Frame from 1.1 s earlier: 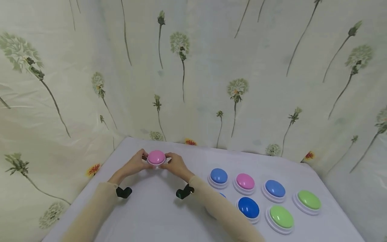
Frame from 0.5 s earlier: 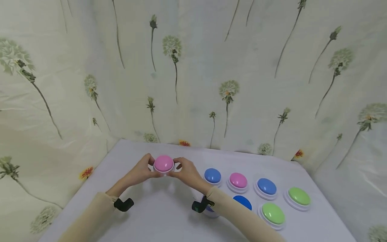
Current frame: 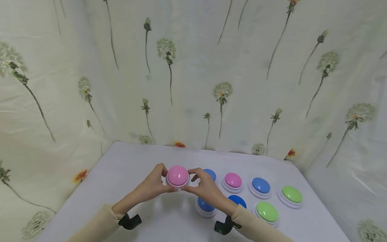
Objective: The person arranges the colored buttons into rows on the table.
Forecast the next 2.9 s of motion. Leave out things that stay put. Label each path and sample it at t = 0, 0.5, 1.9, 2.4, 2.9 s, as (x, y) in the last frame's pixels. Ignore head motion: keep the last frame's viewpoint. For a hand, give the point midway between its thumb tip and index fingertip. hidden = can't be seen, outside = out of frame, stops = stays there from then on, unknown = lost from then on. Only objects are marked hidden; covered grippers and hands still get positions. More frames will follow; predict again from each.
pink button with white base: (178, 177) (207, 192) outside outside (301, 239)
left hand: (181, 180) (210, 196) outside outside unknown
right hand: (191, 177) (220, 193) unknown

